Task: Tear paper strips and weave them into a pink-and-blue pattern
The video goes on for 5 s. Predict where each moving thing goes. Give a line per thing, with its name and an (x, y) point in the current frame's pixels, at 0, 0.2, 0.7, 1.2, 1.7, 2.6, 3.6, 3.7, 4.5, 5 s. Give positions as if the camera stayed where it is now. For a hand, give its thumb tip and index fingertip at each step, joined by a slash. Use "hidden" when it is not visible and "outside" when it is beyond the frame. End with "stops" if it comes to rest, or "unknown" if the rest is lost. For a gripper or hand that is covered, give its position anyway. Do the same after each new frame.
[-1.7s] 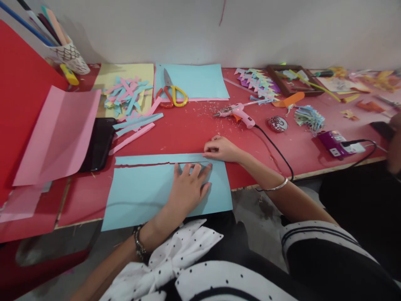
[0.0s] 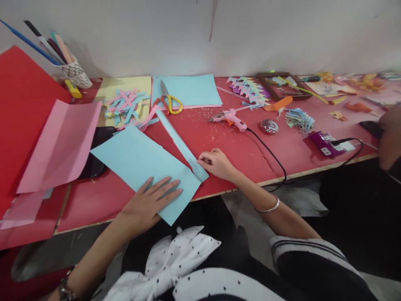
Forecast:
light blue paper sheet: (145, 169) (146, 170) (143, 161) (154, 135) (132, 125) (145, 134) (158, 136) (155, 135) (142, 135) (145, 134)
long light blue paper strip: (180, 145) (167, 148) hidden hidden hidden (105, 145) (136, 134) (119, 135) (105, 135) (107, 136)
left hand: (159, 206)/(181, 192) (152, 204)/(179, 191) (171, 168)/(174, 147) (162, 91)/(164, 103) (129, 30)/(117, 67) (125, 38)/(129, 67) (118, 30)/(122, 68) (118, 26)/(118, 71) (124, 35)/(126, 75) (138, 47)/(134, 80)
right hand: (197, 160)/(201, 165) (193, 167)/(192, 165) (191, 151)/(184, 150) (183, 104)/(186, 111) (132, 46)/(150, 77) (140, 49)/(144, 70) (131, 43)/(138, 64) (132, 41)/(138, 61) (133, 40)/(145, 62) (138, 64)/(158, 80)

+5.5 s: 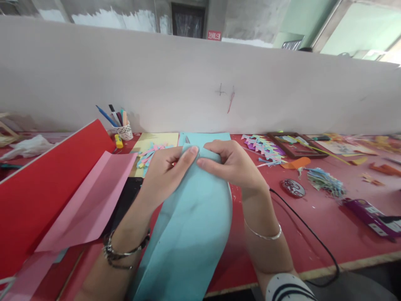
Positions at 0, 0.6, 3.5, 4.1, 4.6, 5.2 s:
light blue paper sheet: (190, 224) (185, 220) (169, 128) (128, 173) (111, 189) (111, 189)
long light blue paper strip: (159, 226) (158, 220) hidden hidden (176, 187) (200, 199)
right hand: (194, 163)/(220, 165) (194, 164)/(218, 166) (195, 150)/(193, 144) (118, 213)/(115, 206) (191, 186)/(167, 196) (202, 191)/(194, 213)

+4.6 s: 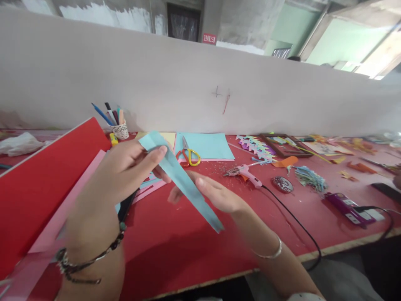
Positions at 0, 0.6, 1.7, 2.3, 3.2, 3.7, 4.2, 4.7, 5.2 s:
long light blue paper strip: (182, 180) (201, 193) (216, 210) (216, 206) (213, 206) (214, 206) (204, 215) (202, 222) (202, 223)
left hand: (166, 151)/(165, 165) (170, 175)/(168, 175) (181, 233)/(183, 230) (177, 227)/(173, 235) (162, 233)/(161, 233) (193, 261)/(183, 231) (191, 258)/(180, 231) (191, 229)/(187, 236) (181, 231)/(174, 242)
right hand: (196, 178)/(171, 190) (203, 186)/(195, 206) (192, 230)/(189, 231) (186, 221)/(191, 224) (187, 218)/(192, 223) (185, 223)/(191, 223) (204, 213)/(208, 215) (205, 219)/(206, 222) (215, 207)/(221, 212)

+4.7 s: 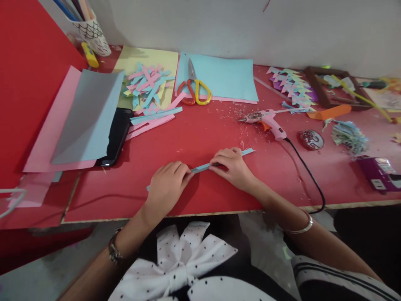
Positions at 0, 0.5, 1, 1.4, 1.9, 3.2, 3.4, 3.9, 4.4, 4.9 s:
long light blue paper strip: (204, 167) (204, 168) (201, 169) (202, 169) (196, 173) (225, 195) (232, 180) (203, 146) (225, 157) (223, 154)
left hand: (191, 172)/(186, 177) (180, 173)/(174, 180) (163, 180)/(156, 188) (154, 184)/(152, 187) (144, 189)/(156, 184) (188, 154)/(193, 137) (190, 158)/(195, 143) (198, 168)/(197, 149) (200, 169)/(194, 150) (206, 173)/(193, 147)
right hand: (208, 165)/(209, 168) (222, 155)/(226, 160) (238, 151)/(242, 154) (249, 147)/(247, 151) (244, 158)/(237, 156) (203, 145)/(195, 152) (204, 144)/(197, 148) (208, 147)/(202, 145) (189, 141)/(190, 140) (190, 137)/(191, 141)

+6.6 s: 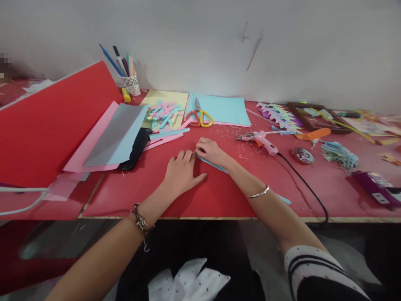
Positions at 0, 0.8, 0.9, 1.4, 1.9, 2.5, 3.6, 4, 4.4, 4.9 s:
long light blue paper strip: (223, 170) (226, 170) (226, 170) (229, 170) (231, 171) (231, 172) (234, 172) (237, 174) stops
left hand: (205, 172)/(193, 156) (202, 173)/(199, 159) (202, 173)/(199, 161) (203, 174)/(200, 160) (207, 177)/(201, 160) (209, 178)/(206, 159) (213, 181)/(209, 160) (216, 183)/(209, 160) (216, 185)/(211, 162) (217, 185)/(211, 163)
right hand: (196, 150)/(199, 155) (199, 152)/(203, 157) (199, 153)/(204, 157) (203, 152)/(208, 157) (204, 153)/(210, 157) (205, 152)/(212, 158) (211, 156)/(217, 160) stops

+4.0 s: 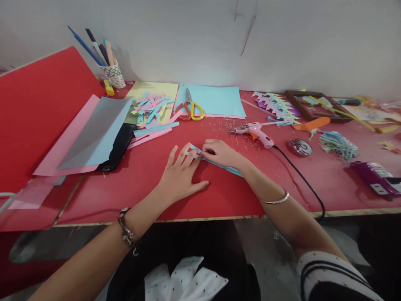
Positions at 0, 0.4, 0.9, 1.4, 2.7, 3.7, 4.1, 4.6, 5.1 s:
long light blue paper strip: (229, 170) (230, 171) (230, 170) (216, 164) (216, 167) (225, 169) (226, 170) (223, 171) (223, 169)
left hand: (207, 180)/(200, 156) (207, 183)/(202, 158) (208, 183)/(202, 159) (207, 183)/(202, 159) (208, 187)/(205, 164) (210, 188)/(207, 163) (209, 184)/(204, 167) (212, 188)/(206, 169) (216, 191)/(211, 168)
right hand: (202, 153)/(208, 157) (203, 152)/(205, 157) (204, 152)/(206, 157) (204, 152)/(208, 157) (206, 157)/(213, 161) (210, 159)/(218, 163) stops

